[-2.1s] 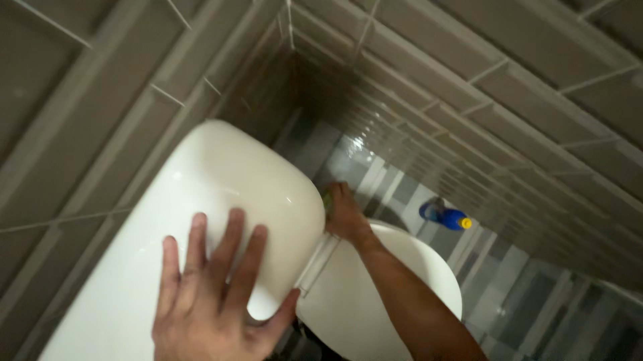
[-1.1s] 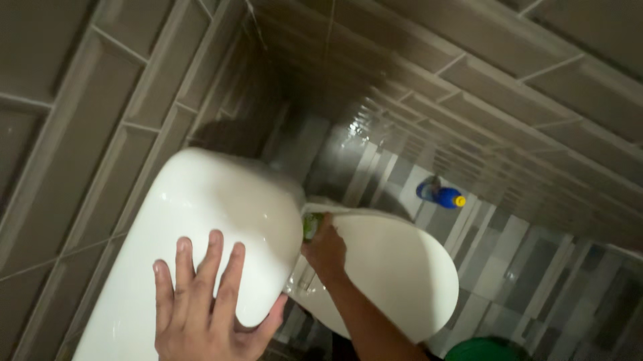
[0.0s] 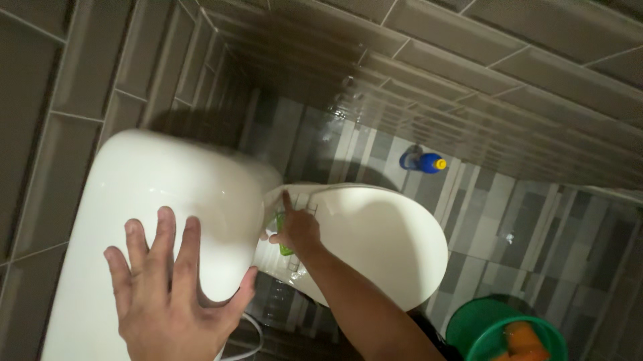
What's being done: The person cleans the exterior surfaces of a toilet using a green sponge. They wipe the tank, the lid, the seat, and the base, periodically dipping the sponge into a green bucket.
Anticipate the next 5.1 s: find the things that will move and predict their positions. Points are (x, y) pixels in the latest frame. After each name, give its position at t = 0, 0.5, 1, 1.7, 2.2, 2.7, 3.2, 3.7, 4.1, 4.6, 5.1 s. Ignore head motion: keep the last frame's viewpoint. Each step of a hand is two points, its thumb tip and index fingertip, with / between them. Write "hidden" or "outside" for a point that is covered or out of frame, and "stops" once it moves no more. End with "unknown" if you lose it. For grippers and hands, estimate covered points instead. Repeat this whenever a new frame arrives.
green scrub brush: (282, 234) (281, 236) (282, 236) (303, 218) (342, 210) (285, 229) (224, 192) outside outside (150, 338) (238, 308)
left hand: (249, 269)/(190, 224) (245, 272)/(188, 227) (245, 265)/(190, 223) (249, 270)/(192, 227) (247, 269)/(189, 226) (240, 269)/(188, 220) outside outside outside (134, 352)/(150, 329) (218, 324)/(239, 299)
right hand: (271, 242)/(291, 187) (271, 244)/(288, 189) (271, 248)/(289, 194) (291, 223)/(309, 191) (350, 182)/(311, 186) (292, 208)/(292, 205) (213, 211)/(210, 141) outside outside (131, 354)/(99, 330) (140, 335)/(126, 305)

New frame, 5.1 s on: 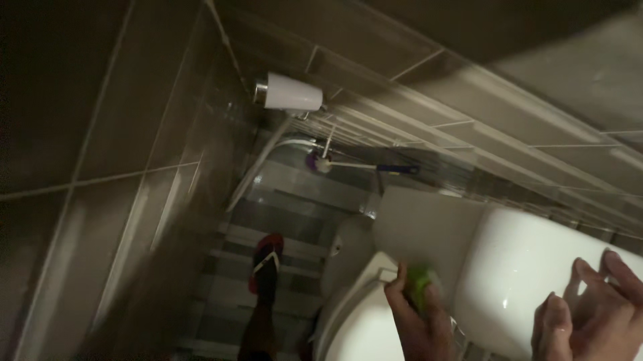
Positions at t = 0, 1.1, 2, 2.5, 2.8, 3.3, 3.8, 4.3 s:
green scrub brush: (420, 285) (491, 201) outside outside outside (520, 266) (541, 262) (516, 270)
left hand: (410, 269)/(397, 265) (534, 191)/(478, 161) outside outside outside outside outside outside
right hand: (561, 300)/(582, 284) (560, 299)/(583, 269) outside outside outside (518, 264)/(519, 257) (546, 256)/(545, 246) (522, 262)/(524, 254)

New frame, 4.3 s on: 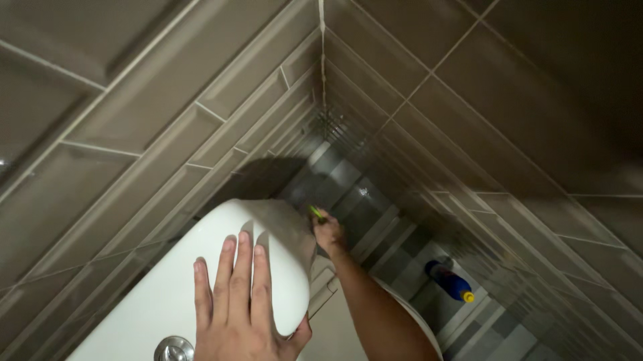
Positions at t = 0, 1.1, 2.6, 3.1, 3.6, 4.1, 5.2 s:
green scrub brush: (318, 215) (309, 219) (343, 234) (323, 260) (326, 277) (402, 291) (267, 339)
left hand: (297, 313)/(254, 248) (302, 312)/(260, 248) (308, 304)/(271, 240) (308, 316)/(267, 249) (306, 314)/(268, 246) (310, 315)/(276, 245) outside
right hand: (308, 209)/(310, 195) (304, 221)/(304, 202) (334, 240)/(349, 222) (319, 253)/(334, 242) (326, 288)/(331, 266) (399, 298)/(399, 278) (278, 357)/(264, 336)

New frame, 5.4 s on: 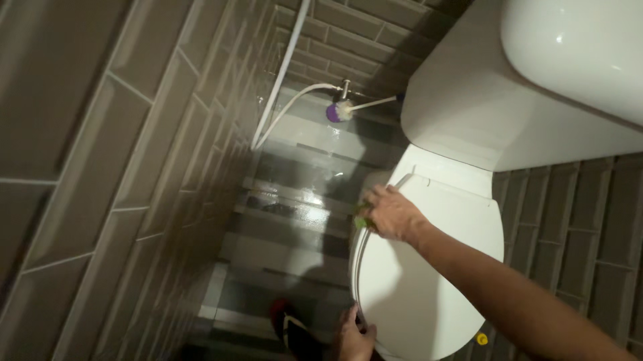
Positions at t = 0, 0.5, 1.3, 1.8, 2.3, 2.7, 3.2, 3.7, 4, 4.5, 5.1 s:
green scrub brush: (364, 215) (374, 199) (389, 175) (407, 165) (404, 165) (503, 191) (503, 203) (498, 198) (496, 197) (501, 197) (504, 197)
left hand: (371, 324)/(354, 302) (323, 347)/(311, 330) (380, 292)/(366, 251) (393, 290)/(370, 242) (397, 294)/(371, 242) (396, 288)/(372, 236) (398, 291)/(372, 237) (398, 291)/(369, 241) (398, 291)/(371, 238) stops
right hand: (366, 219)/(359, 201) (356, 323)/(357, 311) (393, 190)/(390, 171) (406, 177)/(403, 159) (399, 181)/(401, 167) (505, 193)/(509, 182) (498, 208)/(495, 180) (498, 206)/(489, 182) (494, 206)/(488, 180) (498, 206)/(493, 176) (503, 208)/(506, 185)

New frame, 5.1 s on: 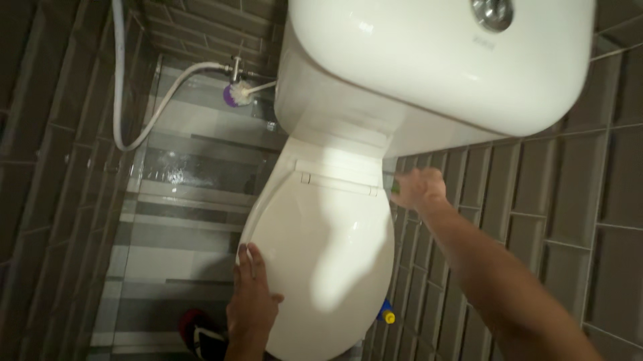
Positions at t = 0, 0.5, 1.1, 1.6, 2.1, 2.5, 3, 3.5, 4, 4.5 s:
green scrub brush: (393, 186) (396, 326) outside outside (386, 286) (396, 294) outside outside (414, 306) (436, 136)
white toilet lid: (320, 269) (320, 269) (388, 199) (398, 146) stops
left hand: (282, 298)/(250, 245) (281, 306)/(239, 310) (278, 172)/(276, 196) (257, 216)/(255, 193) outside/(177, 350) outside outside outside (619, 227)/outside (574, 110)/(589, 112)
right hand: (391, 197)/(396, 172) (398, 324)/(408, 317) outside outside (377, 300)/(390, 268) (401, 296)/(404, 269) outside outside/(573, 359) (421, 310)/(433, 287) (411, 132)/(436, 154)

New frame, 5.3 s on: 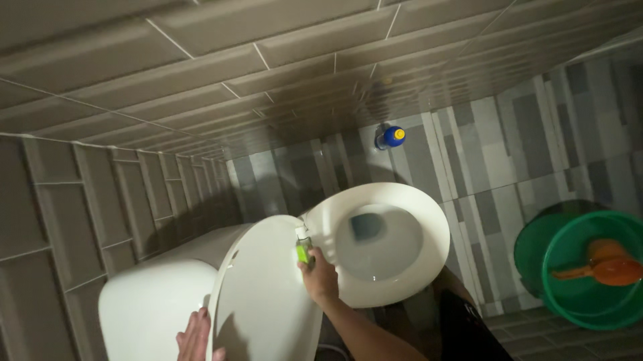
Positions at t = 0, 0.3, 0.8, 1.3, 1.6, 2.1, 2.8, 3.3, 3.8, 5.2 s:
green scrub brush: (304, 252) (260, 246) (241, 336) (248, 360) (311, 308) (311, 338) (336, 301) (324, 253) (286, 281) (298, 230)
left hand: (218, 346)/(203, 314) (209, 350)/(208, 318) (197, 355)/(207, 317) (200, 346)/(202, 315) (200, 348)/(203, 321) (200, 351)/(203, 322) (208, 353)/(209, 328) outside/(209, 335) (205, 352)/(204, 326) (212, 358)/(202, 336)
right hand: (297, 262)/(307, 252) (257, 270)/(264, 248) (261, 347)/(262, 326) outside/(261, 356) (304, 317)/(316, 305) (308, 350)/(311, 331) (344, 308)/(333, 302) (331, 248)/(330, 242) (283, 286)/(289, 266) (302, 243)/(299, 231)

